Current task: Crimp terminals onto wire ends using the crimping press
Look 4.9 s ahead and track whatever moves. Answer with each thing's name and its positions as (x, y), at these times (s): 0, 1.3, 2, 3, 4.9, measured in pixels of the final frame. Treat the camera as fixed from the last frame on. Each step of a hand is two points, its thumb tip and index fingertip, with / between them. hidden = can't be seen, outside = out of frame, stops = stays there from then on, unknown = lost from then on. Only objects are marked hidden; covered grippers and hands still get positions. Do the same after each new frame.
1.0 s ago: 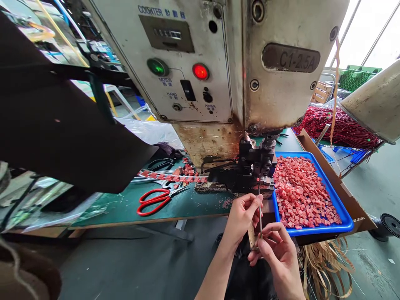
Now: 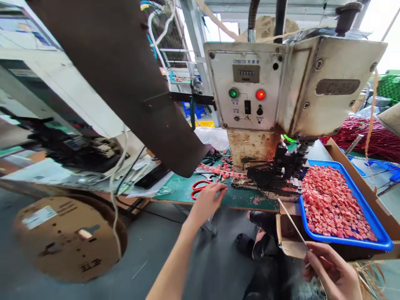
long metal hex key: hidden (292, 207) (290, 207) (298, 215) hidden
left hand: (229, 189)/(230, 192) (297, 196)/(294, 206) (295, 194)/(291, 204) (305, 199)/(299, 210) (201, 177)/(208, 172)

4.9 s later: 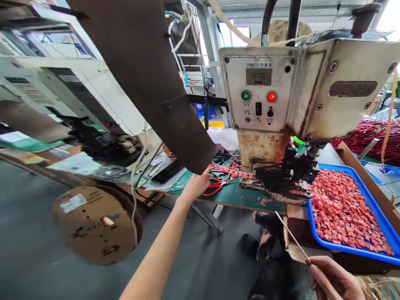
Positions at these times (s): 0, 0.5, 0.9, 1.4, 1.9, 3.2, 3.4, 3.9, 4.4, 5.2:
red-handled scissors: (216, 185) (216, 185) (216, 185) (216, 185) (216, 185) (216, 185) (216, 185) (216, 185) (216, 185) (272, 242)
long metal hex key: hidden hidden hidden (282, 261) (291, 259) (278, 248) (265, 243) hidden hidden hidden
hex key set in orange holder: hidden hidden (180, 215) (242, 254) (267, 259) (256, 252) (247, 250) hidden hidden (230, 161)
left hand: (211, 175)/(217, 170) (216, 161)/(217, 164) (176, 217)/(187, 211) (237, 250)/(251, 249) (252, 253)/(266, 255) (249, 250)/(262, 252) (244, 248)/(257, 247) (205, 203)/(216, 198) (213, 177)/(215, 173) unknown

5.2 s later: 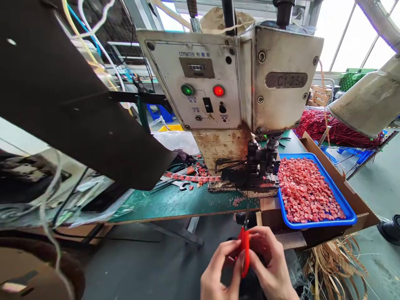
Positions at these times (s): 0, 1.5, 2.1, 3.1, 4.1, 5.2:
red-handled scissors: (245, 244) (274, 188) (281, 191) (243, 189) stops
right hand: (243, 252)/(243, 238) (278, 190)/(276, 198) (281, 194)/(275, 193) (241, 187)/(242, 174) (240, 189)/(238, 179) (239, 187)/(238, 180)

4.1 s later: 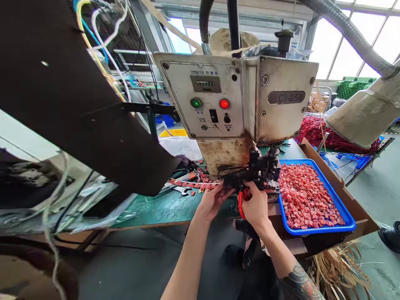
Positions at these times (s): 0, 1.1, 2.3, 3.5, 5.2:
red-handled scissors: (243, 195) (243, 195) (242, 196) (271, 264) (202, 208)
left hand: (226, 182)/(223, 181) (226, 186)/(225, 183) (230, 185)/(226, 188) (226, 180)/(224, 188) (208, 206)/(209, 213)
right hand: (241, 195)/(240, 185) (241, 193)/(240, 185) (242, 194)/(241, 185) (262, 260)/(264, 254) (249, 290)/(242, 287)

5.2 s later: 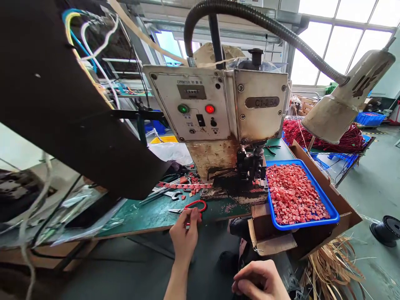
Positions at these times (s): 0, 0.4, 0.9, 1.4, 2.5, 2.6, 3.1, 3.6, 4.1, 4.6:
red-handled scissors: (191, 210) (189, 208) (189, 208) (201, 202) (250, 249) (269, 255) (306, 243) (300, 195) (280, 173) (278, 171)
left hand: (197, 208)/(199, 215) (215, 209)/(214, 214) (209, 203)/(207, 209) (200, 201)/(200, 204) (250, 297)/(262, 280) (279, 297)/(287, 285) outside/(287, 299) (224, 267)/(230, 264) (213, 200)/(212, 206) (215, 199)/(213, 204)
right hand: (236, 285)/(230, 285) (312, 199)/(305, 193) (301, 197)/(295, 193) (275, 185)/(275, 186) (252, 267)/(255, 259) (272, 272)/(272, 260) (314, 248)/(311, 229) (305, 200)/(299, 196) (278, 177)/(273, 180) (279, 176)/(272, 179)

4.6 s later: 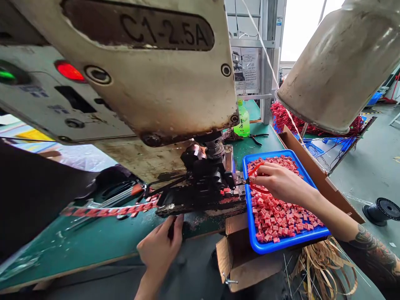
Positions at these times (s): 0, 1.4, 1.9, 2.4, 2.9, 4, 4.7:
red-handled scissors: (255, 179) outside outside outside outside outside outside
left hand: (177, 217)/(178, 221) (180, 215)/(179, 224) (181, 215)/(178, 226) (180, 216)/(177, 226) (181, 215)/(177, 225) (180, 217)/(179, 226) outside
right hand: (261, 182)/(252, 185) outside outside outside outside outside outside

